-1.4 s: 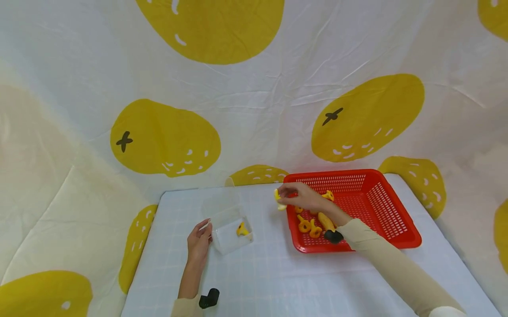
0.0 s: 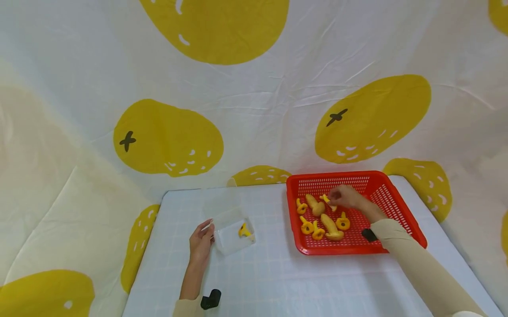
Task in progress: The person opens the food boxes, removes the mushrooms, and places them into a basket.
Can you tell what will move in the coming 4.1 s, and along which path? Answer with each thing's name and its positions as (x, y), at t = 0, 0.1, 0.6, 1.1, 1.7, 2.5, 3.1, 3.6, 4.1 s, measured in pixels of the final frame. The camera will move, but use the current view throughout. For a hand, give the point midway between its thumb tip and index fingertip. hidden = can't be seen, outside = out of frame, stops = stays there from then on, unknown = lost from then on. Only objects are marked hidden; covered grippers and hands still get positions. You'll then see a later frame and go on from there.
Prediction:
right hand: (328, 203) (328, 205) (328, 203) (315, 197) (290, 194) (252, 203) (232, 220) (232, 232) unknown

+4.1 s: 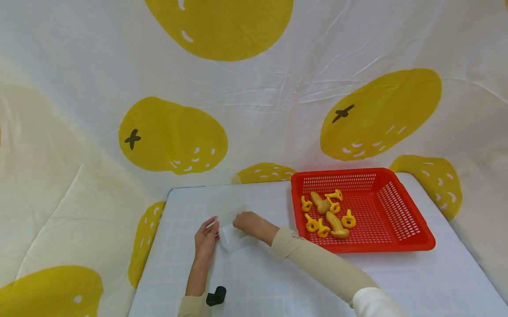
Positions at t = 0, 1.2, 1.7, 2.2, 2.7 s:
small yellow mushroom: hidden (246, 220) (267, 210) (289, 207) (315, 208)

